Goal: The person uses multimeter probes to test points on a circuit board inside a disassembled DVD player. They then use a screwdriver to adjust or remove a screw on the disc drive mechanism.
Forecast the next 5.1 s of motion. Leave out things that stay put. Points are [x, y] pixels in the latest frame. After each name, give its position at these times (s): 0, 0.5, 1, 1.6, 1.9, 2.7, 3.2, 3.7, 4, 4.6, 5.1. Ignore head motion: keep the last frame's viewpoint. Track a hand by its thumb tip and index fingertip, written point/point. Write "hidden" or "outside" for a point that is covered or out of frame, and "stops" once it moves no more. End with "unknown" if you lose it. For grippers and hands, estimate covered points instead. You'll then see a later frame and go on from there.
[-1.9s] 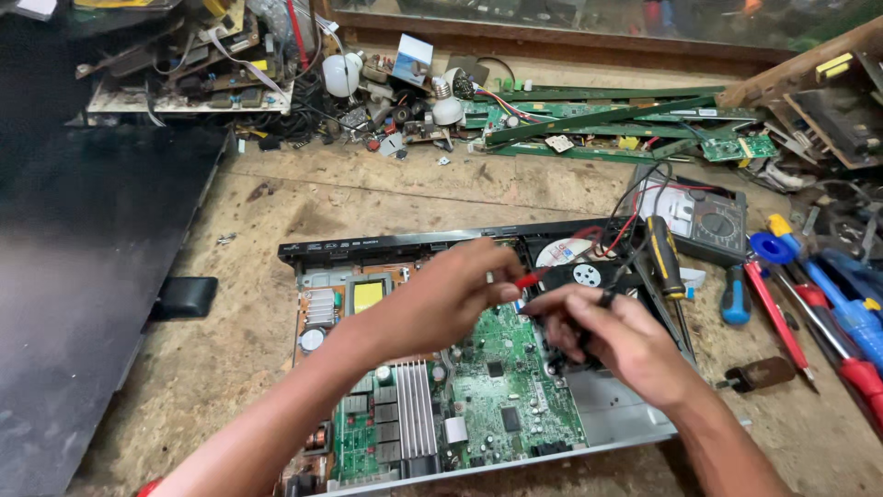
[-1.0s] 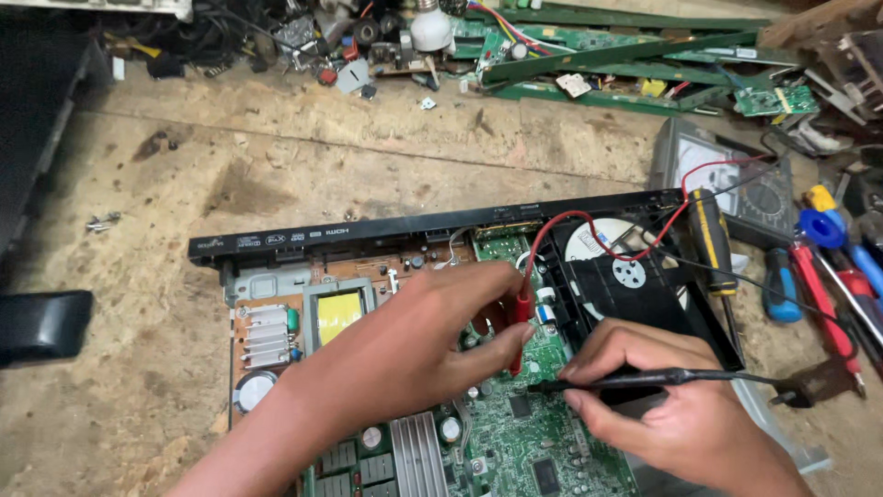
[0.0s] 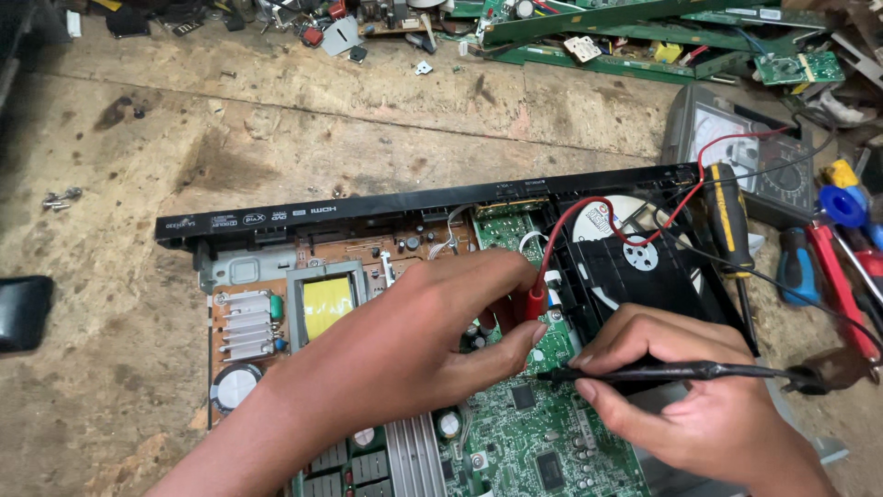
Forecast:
red multimeter probe: [531, 319] [530, 320] [531, 323] [529, 322] [529, 321] [528, 325] [528, 329] [528, 328] [529, 328] [530, 330] [531, 340]
black multimeter probe: [642, 373] [641, 374] [642, 374] [644, 376] [640, 377] [636, 383] [633, 386] [634, 388] stops
left hand: [544, 337]/[542, 302] [541, 336]/[538, 303] [542, 338]/[537, 306] [539, 335]/[532, 311] [538, 336]/[531, 306] [538, 341]/[520, 326] [541, 341]/[522, 331] [536, 338]/[519, 327] [539, 342]/[520, 329] [538, 340]/[516, 333] [548, 345]/[522, 340]
right hand: [576, 378]/[594, 380] [577, 385]/[594, 382] [579, 385]/[595, 382] [579, 385]/[591, 381] [577, 385]/[590, 382] [572, 396]/[588, 388] [570, 401]/[586, 393] [572, 391]/[589, 393] [570, 393]/[589, 395] [572, 396]/[591, 397] [570, 403]/[589, 400]

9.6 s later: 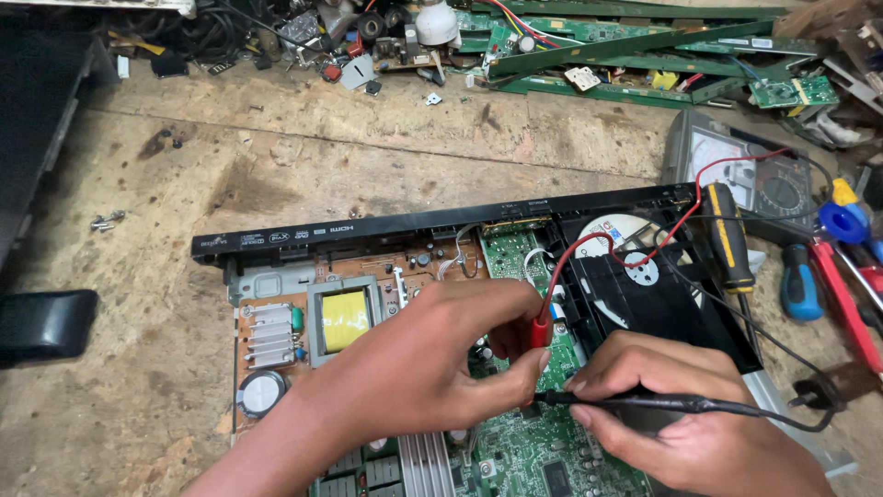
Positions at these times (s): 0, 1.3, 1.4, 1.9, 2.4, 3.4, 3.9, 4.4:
black multimeter probe: [632, 400] [628, 409] [627, 409] [624, 410] [628, 414] [626, 417] [625, 420] [634, 416]
right hand: [577, 411]/[589, 408] [571, 420]/[591, 418] [568, 418]/[593, 421] [567, 418]/[594, 421] [570, 423]/[595, 425] [566, 432]/[592, 430] [566, 434]/[592, 432] [575, 425]/[599, 428]

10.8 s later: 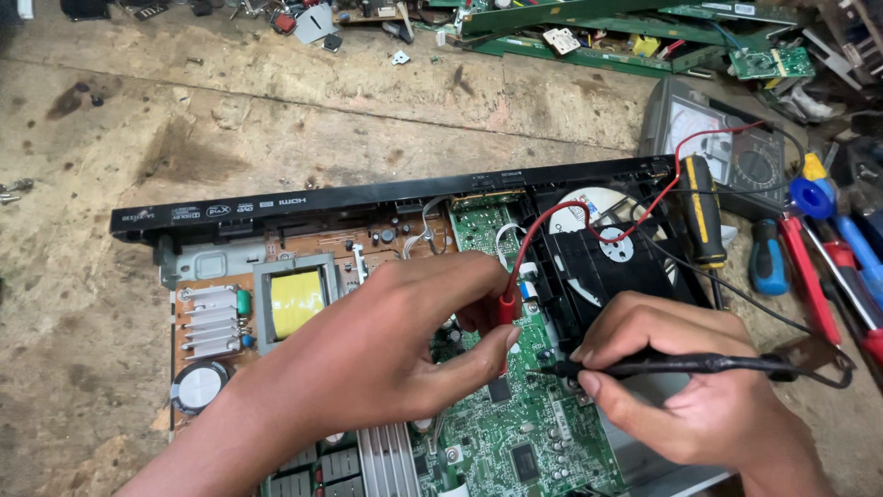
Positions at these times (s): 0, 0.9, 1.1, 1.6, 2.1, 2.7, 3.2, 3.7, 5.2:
red multimeter probe: [505, 330] [519, 334] [523, 339] [525, 336] [526, 340] [528, 343] [527, 341] [523, 338] [518, 331]
left hand: [519, 342]/[500, 330] [529, 355]/[517, 329] [531, 366]/[512, 340] [526, 363]/[517, 334] [531, 359]/[515, 340] [536, 364]/[515, 344] [534, 361]/[513, 340] [530, 357]/[512, 336] [522, 352]/[504, 323]
right hand: [581, 370]/[597, 373] [589, 376]/[608, 378] [599, 364]/[618, 367] [588, 367]/[607, 374] [591, 369]/[606, 376] [586, 371]/[605, 379] [591, 369]/[607, 381] [588, 374]/[603, 380] [605, 348]/[609, 351]

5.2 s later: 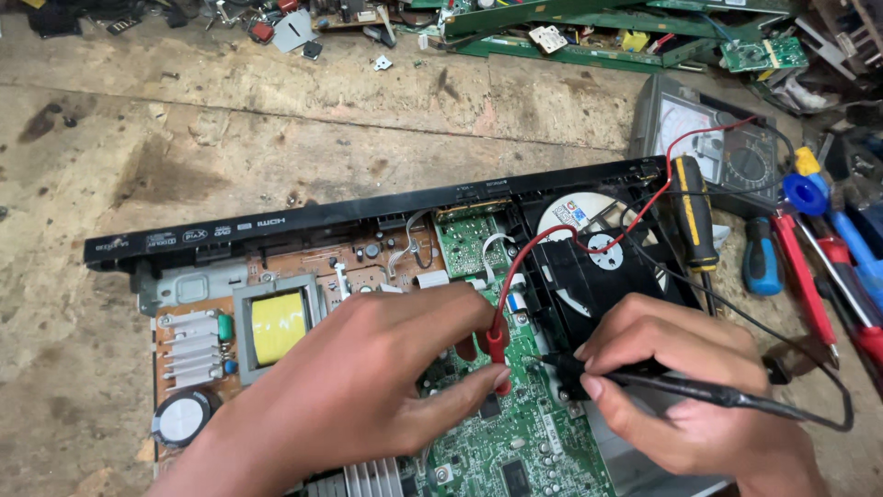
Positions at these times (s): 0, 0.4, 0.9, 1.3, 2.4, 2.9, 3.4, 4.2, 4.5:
red multimeter probe: [498, 358] [496, 341] [504, 387] [509, 372] [547, 434] outside [541, 474] [542, 492] outside
black multimeter probe: [642, 380] [649, 358] [661, 386] [684, 376] [695, 310] [670, 365] [691, 406] outside outside
left hand: [502, 380]/[485, 349] [511, 348]/[465, 335] [511, 400]/[496, 362] [509, 385]/[493, 361] [555, 447]/[542, 399] outside/[529, 475] [544, 484]/[526, 473] outside/[527, 489] outside
right hand: [589, 372]/[594, 373] [586, 351]/[595, 354] [580, 373]/[588, 371] [613, 354]/[613, 344] [633, 329]/[629, 328] [622, 390]/[600, 380] [648, 418]/[612, 405] outside outside

